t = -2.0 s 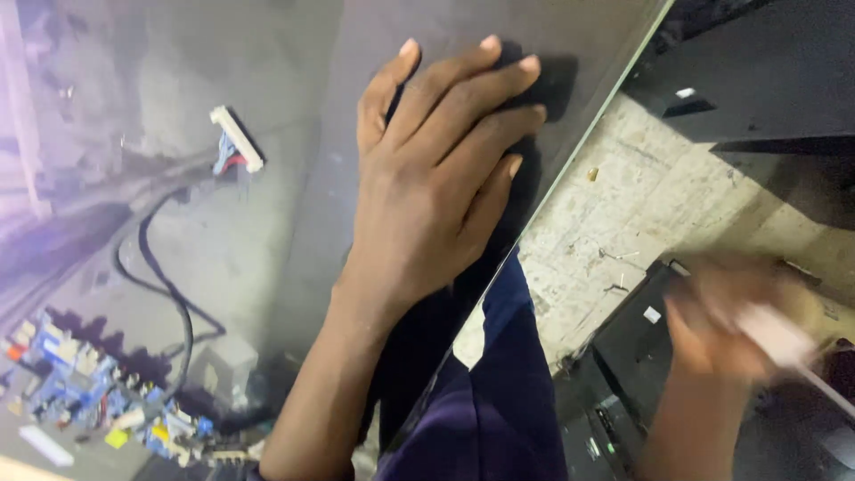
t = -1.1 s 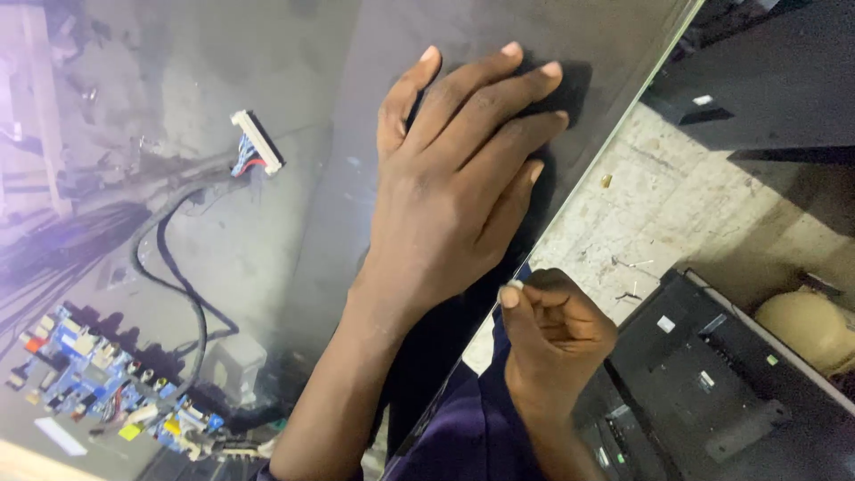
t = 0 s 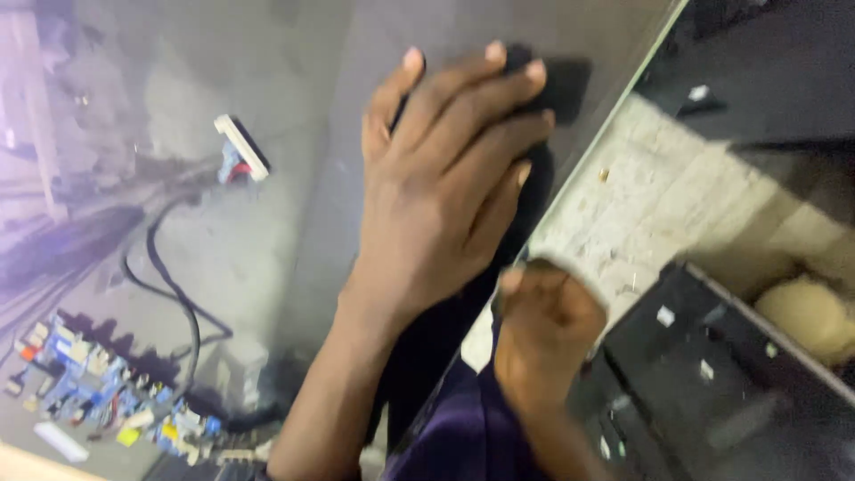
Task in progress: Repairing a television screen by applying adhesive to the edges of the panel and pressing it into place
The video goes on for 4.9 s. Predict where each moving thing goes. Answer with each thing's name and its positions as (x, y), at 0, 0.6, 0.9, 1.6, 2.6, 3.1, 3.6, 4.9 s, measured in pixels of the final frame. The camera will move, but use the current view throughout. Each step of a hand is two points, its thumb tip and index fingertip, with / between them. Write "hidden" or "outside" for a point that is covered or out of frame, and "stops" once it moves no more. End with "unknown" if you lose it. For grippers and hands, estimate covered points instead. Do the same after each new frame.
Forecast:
small white cotton wad: (512, 269) (519, 268) (529, 276) (553, 296) (503, 295) (504, 296) (503, 294) hidden
right hand: (509, 293)/(502, 301) (514, 286)/(515, 303) (502, 288)/(510, 307) (548, 299)/(562, 299) (503, 306)/(512, 303) (510, 305)/(512, 302) (500, 304)/(503, 300) (486, 311)/(498, 319)

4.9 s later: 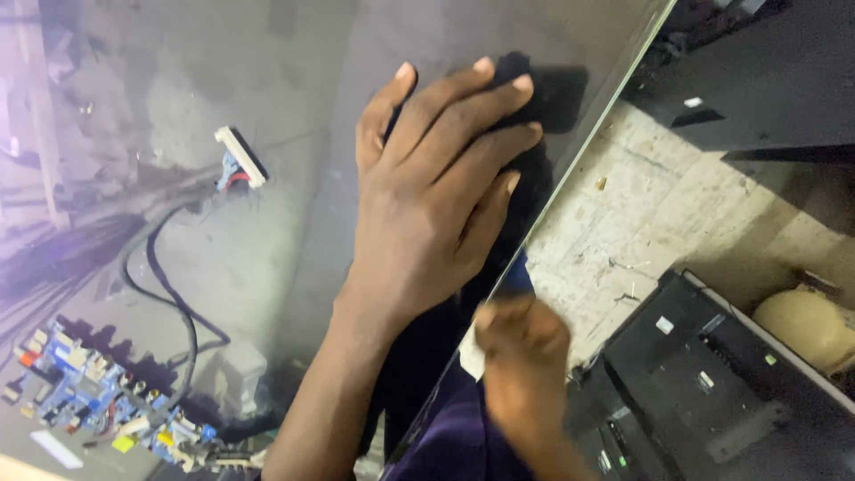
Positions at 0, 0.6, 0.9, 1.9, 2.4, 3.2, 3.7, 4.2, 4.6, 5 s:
left hand: (513, 158)/(534, 135) (516, 163)/(537, 136) (520, 160)/(539, 132) (515, 160)/(536, 137) (513, 160)/(534, 136) (472, 141)/(502, 168) (492, 159)/(508, 172) (493, 162)/(506, 176) (493, 159)/(502, 173) (502, 163)/(510, 176)
right hand: (480, 314)/(492, 322) (498, 292)/(503, 297) (493, 291)/(507, 296) (490, 308)/(495, 316) (479, 320)/(487, 324) (478, 318)/(490, 318) (495, 296)/(500, 302) (503, 290)/(506, 297) (478, 326)/(493, 322) (507, 310)/(515, 318)

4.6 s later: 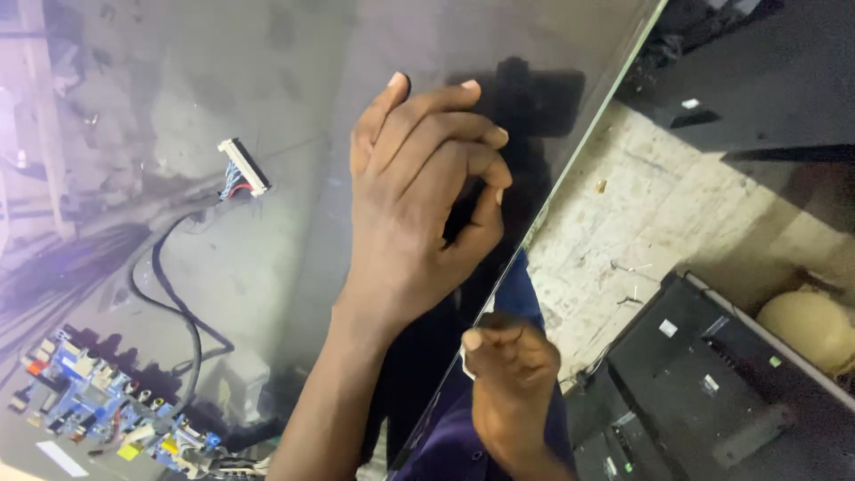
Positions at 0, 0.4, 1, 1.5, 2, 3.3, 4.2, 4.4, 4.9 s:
left hand: (488, 170)/(496, 183) (497, 173)/(504, 186) (494, 169)/(505, 188) (500, 171)/(507, 184) (521, 178)/(517, 167) (544, 185)/(531, 165) (516, 176)/(507, 163) (514, 177)/(509, 162) (508, 177)/(502, 165)
right hand: (477, 332)/(493, 329) (506, 316)/(514, 325) (497, 299)/(504, 308) (503, 292)/(520, 303) (485, 326)/(495, 318) (484, 320)/(507, 340) (492, 319)/(504, 355) (504, 291)/(513, 313) (496, 302)/(509, 322)

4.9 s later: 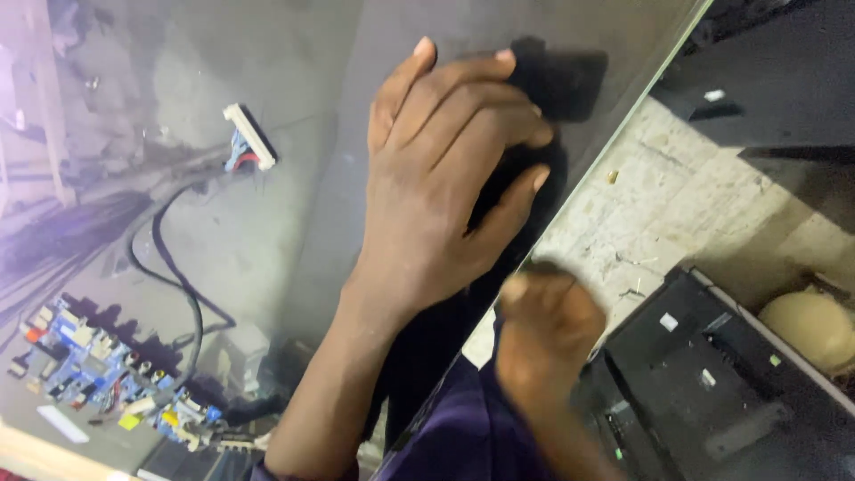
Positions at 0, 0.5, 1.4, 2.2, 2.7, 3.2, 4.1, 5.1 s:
small white cotton wad: hidden (524, 281) (504, 296) hidden hidden hidden hidden hidden
right hand: (511, 291)/(524, 313) (521, 292)/(529, 275) (506, 299)/(504, 306) (520, 294)/(510, 310) (520, 285)/(527, 305) (530, 289)/(536, 302) (513, 288)/(521, 299) (501, 319)/(505, 332)

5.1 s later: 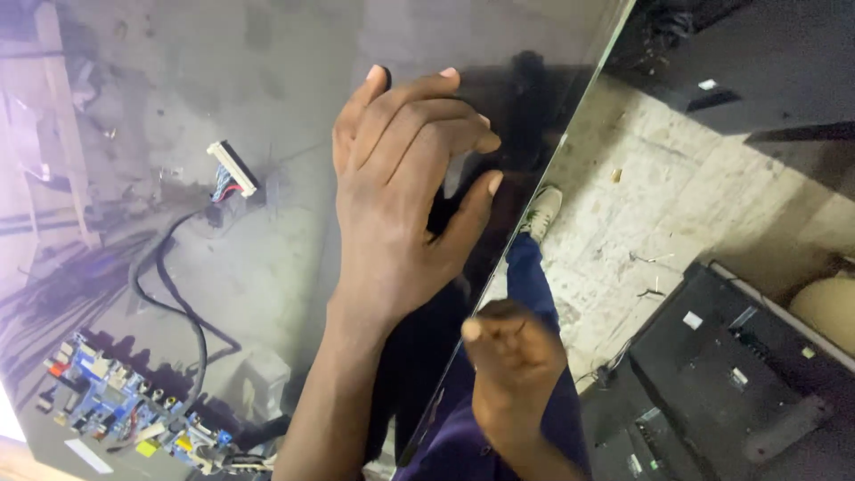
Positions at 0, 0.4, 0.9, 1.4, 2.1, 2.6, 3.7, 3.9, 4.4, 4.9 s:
left hand: (495, 158)/(490, 146) (496, 157)/(498, 101) (473, 146)/(496, 158) (485, 142)/(500, 155) (484, 143)/(500, 157) (477, 150)/(496, 157) (471, 148)/(496, 164) (464, 150)/(491, 164) (464, 151)/(489, 162) (456, 158)/(474, 162)
right hand: (485, 320)/(490, 332) (510, 277)/(528, 310) (481, 305)/(491, 316) (482, 302)/(501, 317) (486, 291)/(493, 302) (490, 320)/(512, 338) (483, 293)/(503, 311) (512, 294)/(518, 316) (479, 301)/(491, 309) (489, 308)/(498, 336)

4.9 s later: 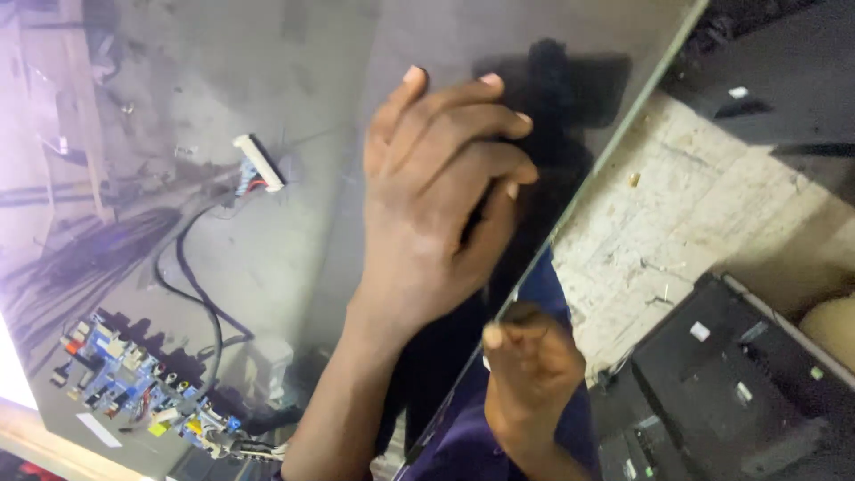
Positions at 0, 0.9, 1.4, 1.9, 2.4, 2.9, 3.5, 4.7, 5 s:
left hand: (509, 168)/(528, 174) (473, 163)/(496, 180) (493, 161)/(516, 177) (507, 167)/(531, 183) (531, 179)/(552, 198) (520, 187)/(543, 182) outside outside outside
right hand: (510, 316)/(517, 345) (499, 325)/(508, 340) (526, 288)/(535, 310) (486, 331)/(499, 335) (680, 283)/(671, 302) unknown

